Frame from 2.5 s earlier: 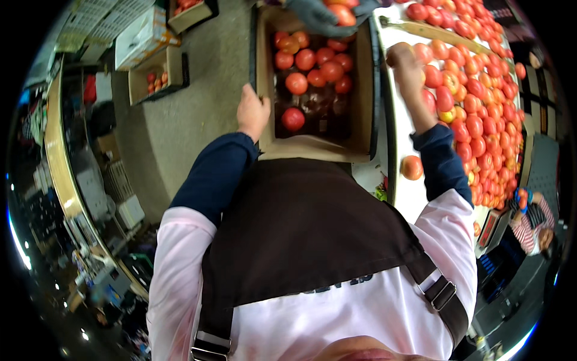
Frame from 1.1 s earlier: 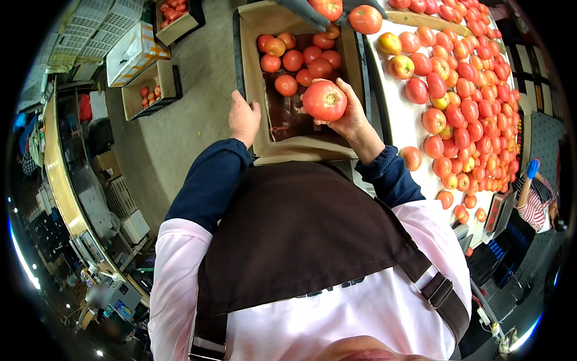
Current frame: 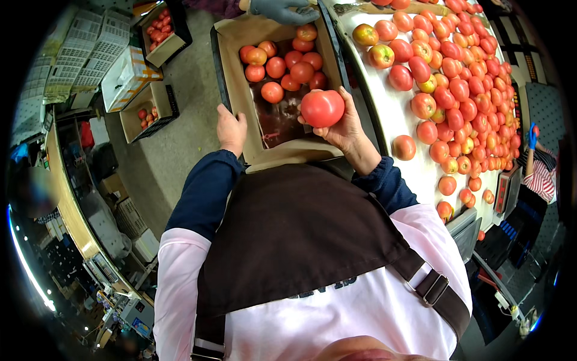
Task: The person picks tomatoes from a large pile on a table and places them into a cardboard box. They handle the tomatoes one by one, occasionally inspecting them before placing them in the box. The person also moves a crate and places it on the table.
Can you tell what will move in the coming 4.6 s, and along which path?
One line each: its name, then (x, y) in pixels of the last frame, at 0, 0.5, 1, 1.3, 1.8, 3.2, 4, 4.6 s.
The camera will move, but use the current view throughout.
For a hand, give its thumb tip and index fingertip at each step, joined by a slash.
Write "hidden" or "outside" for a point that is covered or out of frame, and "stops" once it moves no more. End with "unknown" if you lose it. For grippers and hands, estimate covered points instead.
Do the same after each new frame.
large red tomato: (322, 108) (323, 118) (322, 123) (331, 122) (395, 108) hidden hidden hidden
orange tomato: hidden hidden hidden hidden hidden hidden (292, 89) (276, 96)
right hand: (343, 86)/(312, 91) (343, 86)/(308, 98) (343, 102)/(313, 107) (346, 97)/(316, 108) (415, 100)/(387, 95) (286, 75)/(286, 72) (291, 92)/(289, 78) (298, 89)/(275, 79)

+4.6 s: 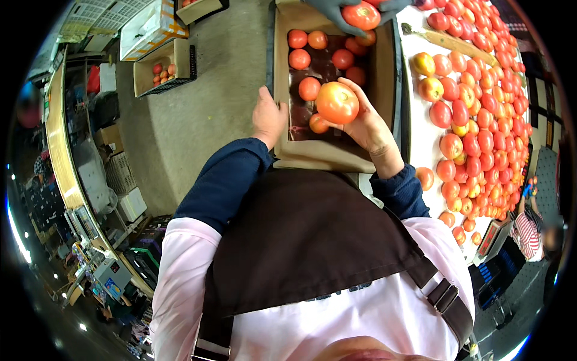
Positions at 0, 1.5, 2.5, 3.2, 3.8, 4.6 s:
orange-red tomato: hidden (348, 80) (343, 111) (418, 141) hidden hidden
right hand: (368, 107)/(338, 82) (352, 73)/(355, 68) (366, 97)/(345, 96) (438, 141)/(420, 121) (431, 111)/(415, 102) (323, 98)/(336, 82)

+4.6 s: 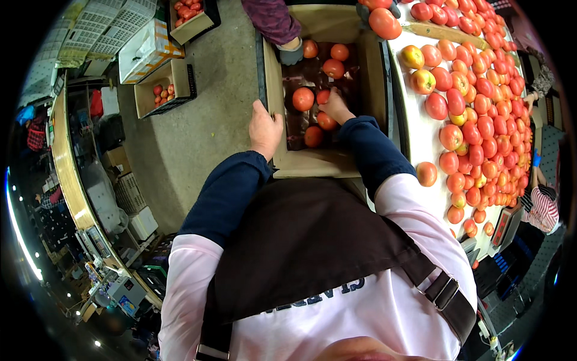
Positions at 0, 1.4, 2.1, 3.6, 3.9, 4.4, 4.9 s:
red tomato: (325, 97) (430, 150) hidden hidden hidden hidden hidden
red tomato: (326, 120) (326, 120) (326, 120) (395, 132) (424, 137) hidden hidden
right hand: (318, 104)/(329, 87) (450, 147)/(434, 135) (375, 114)/(361, 111) (416, 123)/(377, 121) (444, 136)/(413, 126) (447, 126)/(429, 112) (306, 141)/(308, 128)

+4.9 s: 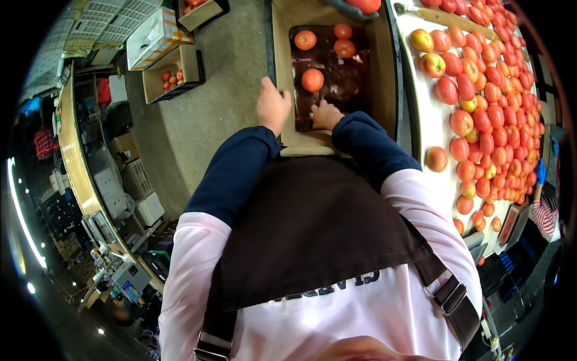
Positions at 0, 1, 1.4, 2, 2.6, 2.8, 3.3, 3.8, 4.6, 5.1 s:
black crate with cardboard lining: (334, 77) (333, 77) (334, 77) (337, 77) (337, 76) (339, 74) (339, 70) (333, 64) (336, 64) (338, 68)
orange-red tomato: (330, 113) (355, 102) (404, 112) (493, 141) hidden hidden hidden hidden hidden hidden
orange-red tomato: (306, 40) (306, 40) (306, 40) (306, 40) (306, 40) (304, 40) (302, 42) (314, 46) (321, 70) (329, 100)
orange tomato: (343, 31) (343, 31) (343, 31) (343, 31) (343, 31) (343, 31) hidden hidden (346, 46) (306, 66)
right hand: (316, 122)/(318, 110) (362, 117)/(359, 81) (427, 101)/(391, 95) (501, 150)/(490, 127) (336, 107)/(332, 112) (319, 97)/(319, 95) (308, 50)/(299, 29) (322, 41)/(319, 41) (335, 34)/(337, 35) (340, 62)/(300, 76)

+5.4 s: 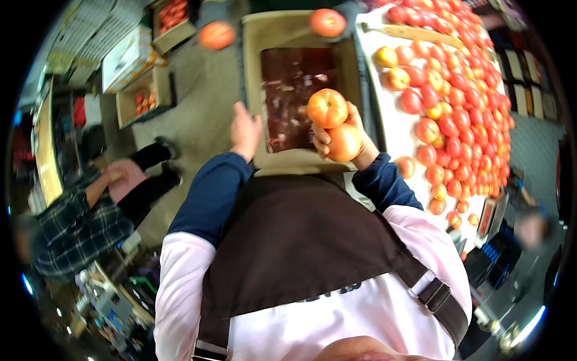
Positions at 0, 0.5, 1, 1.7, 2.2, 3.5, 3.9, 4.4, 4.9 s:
black crate with cardboard lining: (305, 95) (301, 97) (302, 100) (300, 99) (301, 92) (308, 91) (308, 102) (301, 105) (304, 107)
orange-red tomato: (343, 143) (435, 169) hidden hidden hidden hidden hidden hidden hidden
orange tomato: (327, 108) (449, 149) hidden hidden hidden hidden hidden hidden hidden
left hand: (256, 115)/(243, 108) (247, 116)/(233, 105) (249, 114)/(236, 104) (250, 159)/(239, 154) (242, 196)/(240, 196) (228, 242)/(230, 240) (221, 235)/(222, 234) (213, 216)/(212, 215) (214, 194)/(212, 188)
right hand: (349, 100)/(304, 112) (453, 152)/(433, 137) (490, 162)/(481, 151) (353, 136)/(364, 116) (356, 130)/(359, 115) (366, 120)/(369, 116) (363, 132)/(366, 124) stops

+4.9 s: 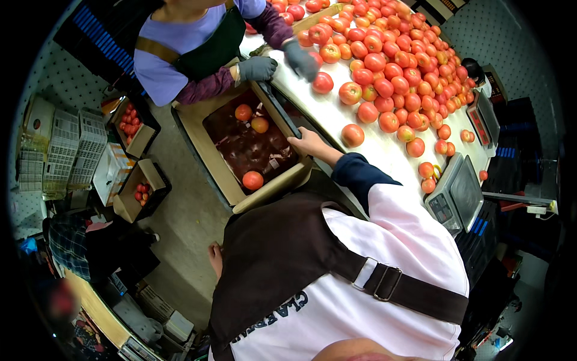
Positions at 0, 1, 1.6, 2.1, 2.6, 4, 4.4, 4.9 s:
black crate with cardboard lining: (245, 143) (242, 148) (241, 146) (241, 143) (237, 150) (235, 147) stops
red tomato with yellow-green top: (350, 93) (341, 94) (251, 150) stops
red-orange tomato with yellow patch: (368, 112) (368, 112) (368, 112) (322, 127) (273, 146) (252, 156) stops
left hand: (218, 245)/(217, 242) (223, 198)/(219, 197) (223, 198)/(219, 198) (224, 197)/(219, 200) (226, 205)/(220, 206) (217, 200)/(214, 212) (218, 201)/(214, 210) (217, 206)/(212, 210)
right hand: (296, 134)/(300, 127) (331, 102)/(350, 86) (360, 93)/(360, 90) (357, 97)/(359, 93) (318, 109)/(312, 107) (382, 96)/(392, 83) (403, 103)/(410, 96) (410, 102)/(414, 99)

